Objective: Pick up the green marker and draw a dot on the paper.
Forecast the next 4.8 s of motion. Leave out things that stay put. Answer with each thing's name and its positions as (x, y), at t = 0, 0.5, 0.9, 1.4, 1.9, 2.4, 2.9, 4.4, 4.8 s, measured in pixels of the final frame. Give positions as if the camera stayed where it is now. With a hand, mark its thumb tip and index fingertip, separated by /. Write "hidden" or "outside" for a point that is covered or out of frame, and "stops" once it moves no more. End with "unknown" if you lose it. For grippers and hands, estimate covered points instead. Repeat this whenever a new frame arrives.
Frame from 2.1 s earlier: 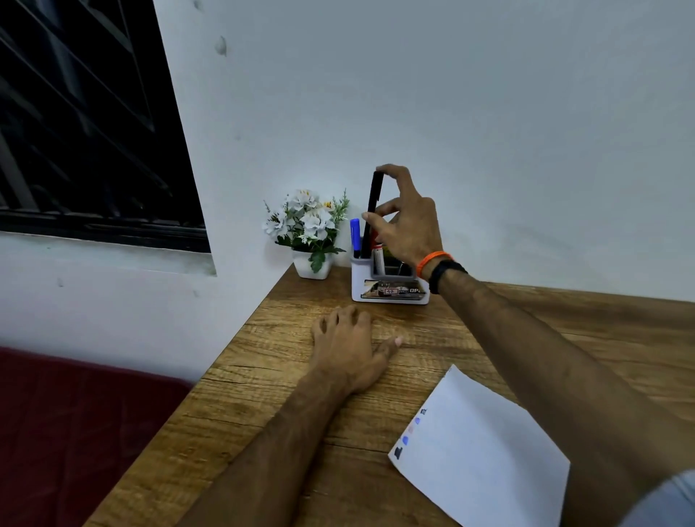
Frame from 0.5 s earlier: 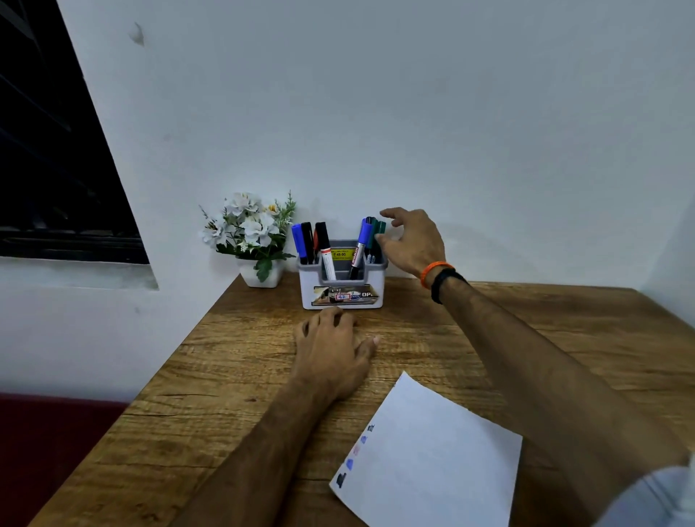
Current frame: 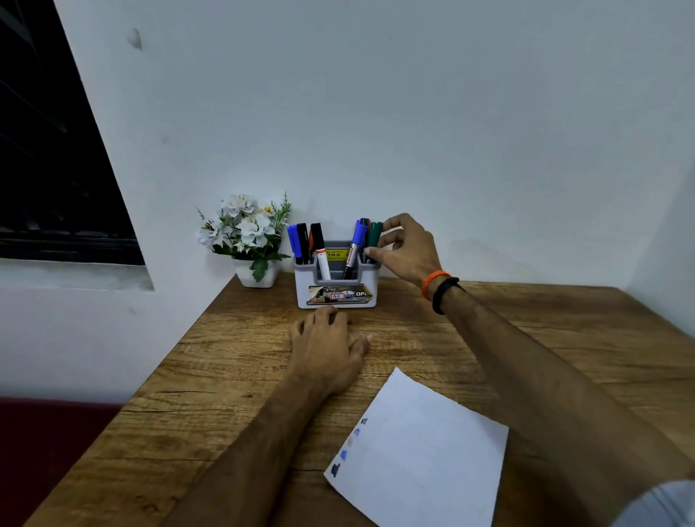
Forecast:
green marker with black barrel: (376, 242) (405, 245) (409, 357) (422, 330) (425, 340) (425, 342) (445, 338) (434, 384) (431, 387)
green marker cap: (377, 230) (386, 198) (368, 316) (371, 328) (373, 339) (376, 352) (355, 354) stops
left hand: (370, 329)/(348, 312) (370, 315)/(356, 302) (388, 317)/(383, 315) (389, 341)/(392, 349) (411, 349)/(411, 362) (408, 349)/(420, 359) (406, 368)/(391, 349) (392, 371)/(382, 351) (392, 372)/(383, 350)
right hand: (365, 251)/(382, 230) (390, 217)/(386, 210) (383, 345)/(392, 326) (410, 330)/(407, 331) (400, 328)/(411, 355) (402, 334)/(416, 357) (427, 328)/(420, 329) (386, 405)/(384, 407) (385, 407)/(382, 410)

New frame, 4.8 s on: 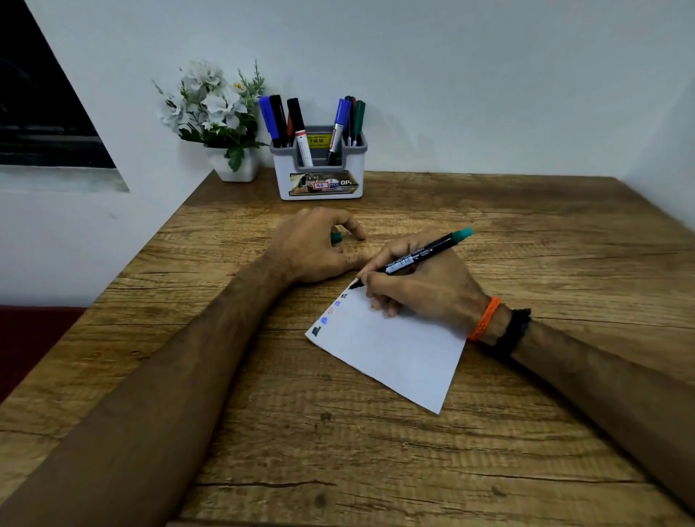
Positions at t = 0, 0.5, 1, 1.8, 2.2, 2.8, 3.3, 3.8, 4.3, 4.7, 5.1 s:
green marker with black barrel: (412, 259) (412, 257) (411, 257) (413, 258) (416, 253) (445, 218) (449, 210) (400, 210) (394, 215) (388, 200) (390, 213)
green marker cap: (336, 236) (336, 236) (337, 237) (336, 237) (337, 237) (334, 212) (357, 215) (344, 204) (349, 204) (339, 184) (381, 160)
left hand: (375, 250)/(366, 232) (374, 252)/(366, 235) (374, 252)/(366, 235) (376, 254)/(366, 238) (375, 253)/(366, 237) (349, 220)/(369, 211) (363, 226)/(370, 214) (366, 209)/(377, 201) (361, 203)/(363, 210) (359, 192)/(360, 179) (392, 186)/(350, 141)
right hand: (365, 277)/(363, 280) (366, 275)/(363, 277) (365, 275)/(364, 276) (366, 276)/(364, 278) (372, 271)/(369, 276) (413, 214)/(387, 219) (414, 203)/(414, 209) (411, 203)/(399, 204) (403, 215)/(404, 220) (397, 205)/(400, 205) (377, 208)/(386, 113)

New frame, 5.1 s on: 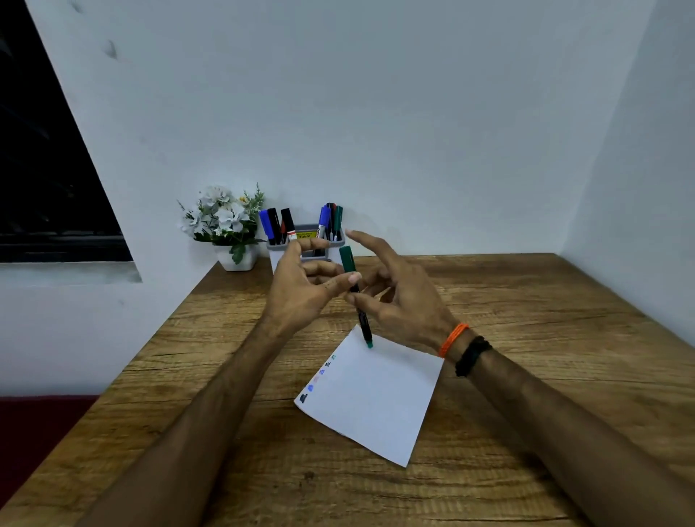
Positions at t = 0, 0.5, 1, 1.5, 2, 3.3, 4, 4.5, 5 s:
green marker with black barrel: (357, 298) (343, 257) (290, 205) (278, 227) (277, 224) stops
green marker with black barrel: (338, 223) (338, 223) (338, 223) (338, 223) (338, 223) (338, 223) (338, 223) (334, 222) (335, 193)
green marker cap: (347, 260) (339, 222) (292, 178) (276, 218) (276, 215) (270, 218) hidden hidden hidden
green marker cap: (339, 216) (339, 216) (339, 216) (339, 216) (339, 216) (339, 216) (339, 216) (335, 212) (338, 165)
left hand: (358, 277)/(327, 243) (317, 293)/(298, 284) (309, 302)/(288, 290) (309, 302)/(288, 291) (309, 302)/(288, 291) (309, 301)/(288, 291) (331, 302)/(318, 289) stops
right hand: (348, 294)/(350, 228) (332, 251)/(336, 201) (283, 201)/(293, 159) (279, 223)/(275, 204) (283, 223)/(282, 199) (288, 217)/(291, 197) (345, 227)/(350, 222) (329, 226)/(340, 204) (330, 182)/(338, 177)

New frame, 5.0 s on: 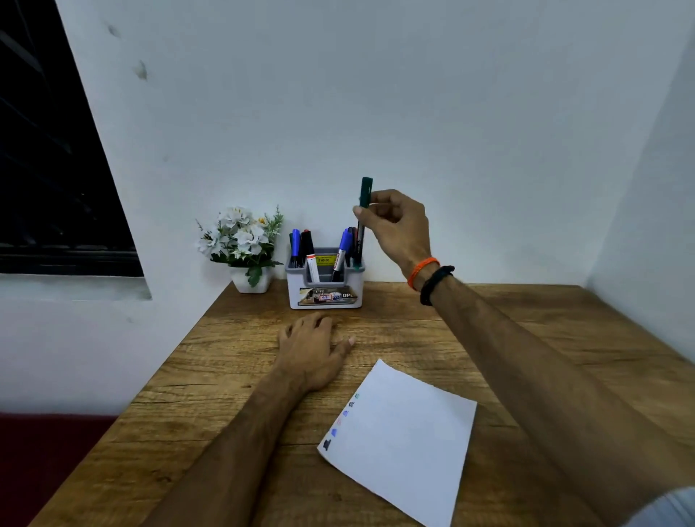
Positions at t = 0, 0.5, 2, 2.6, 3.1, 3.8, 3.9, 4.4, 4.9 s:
green marker with black barrel: (362, 221) (388, 348) (395, 330) (402, 329) (421, 341) (415, 354) (414, 354) (412, 359) (411, 359)
green marker cap: (366, 192) (359, 321) (360, 341) (353, 344) (342, 353) stops
left hand: (353, 334)/(336, 317) (362, 296)/(358, 297) (382, 337)/(387, 343) (391, 343)/(390, 335) (386, 360)/(368, 348) (367, 362)/(369, 346) stops
right hand: (356, 209)/(365, 204) (361, 334)/(375, 315) (375, 323)/(391, 337) (382, 318)/(396, 331) (388, 341)/(381, 350) (375, 374)/(370, 376) (376, 378)/(371, 378) stops

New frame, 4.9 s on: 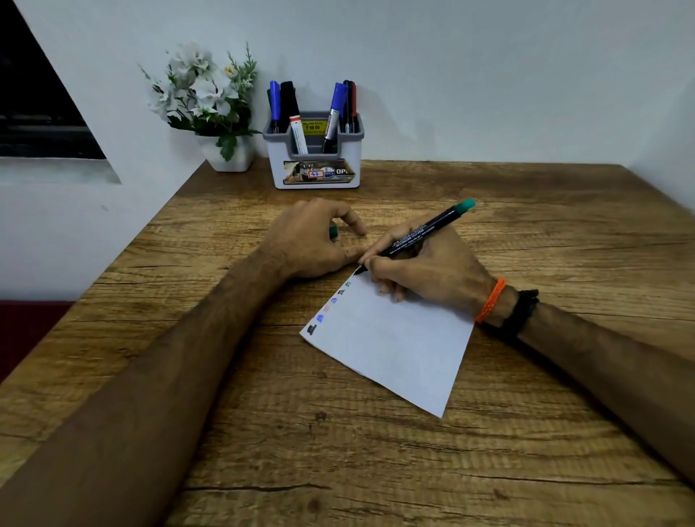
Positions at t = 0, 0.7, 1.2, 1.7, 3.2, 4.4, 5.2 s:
green marker with black barrel: (415, 237) (416, 237) (418, 238) (444, 213) (401, 203) (380, 185) (369, 177)
green marker cap: (333, 230) (333, 230) (334, 231) (326, 218) (340, 207) (336, 168) (362, 126)
left hand: (369, 243)/(365, 228) (373, 245)/(366, 229) (373, 245)/(366, 230) (365, 225)/(359, 219) (366, 220)/(369, 194) (349, 156)/(352, 167) (368, 168)/(335, 129)
right hand: (370, 263)/(366, 263) (371, 263)/(367, 263) (372, 263)/(368, 264) (386, 225)/(380, 227) (396, 192)/(395, 202) (390, 189)/(387, 194) (357, 179)/(357, 89)

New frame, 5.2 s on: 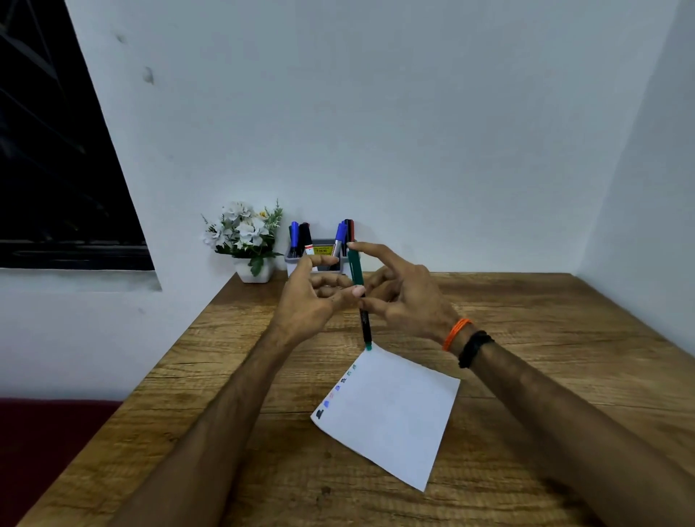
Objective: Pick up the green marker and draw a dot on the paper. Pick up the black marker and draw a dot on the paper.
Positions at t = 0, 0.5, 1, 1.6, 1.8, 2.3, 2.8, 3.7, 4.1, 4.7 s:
green marker with black barrel: (361, 298) (317, 246) (294, 218) (293, 238) stops
black marker with green end: hidden hidden hidden hidden (347, 237) (347, 237) (355, 236) (365, 287) (363, 313) (378, 302)
green marker cap: (355, 265) (317, 218) (294, 197) (291, 229) stops
left hand: (360, 290)/(338, 261) (314, 314)/(297, 302) (313, 314)/(296, 302) (316, 313)/(297, 302) (333, 309)/(317, 300) (343, 315)/(329, 302) (343, 315)/(328, 301) (333, 264)/(337, 276) (349, 292)/(347, 289) (368, 313)/(367, 324)
right hand: (353, 296)/(352, 240) (313, 246)/(314, 197) (290, 221)/(293, 181) (324, 230)/(320, 216) (352, 239)/(347, 232) (352, 239)/(352, 221) (353, 244)/(356, 219) (344, 276)/(354, 266) (353, 326)/(362, 309) (370, 298)/(368, 305)

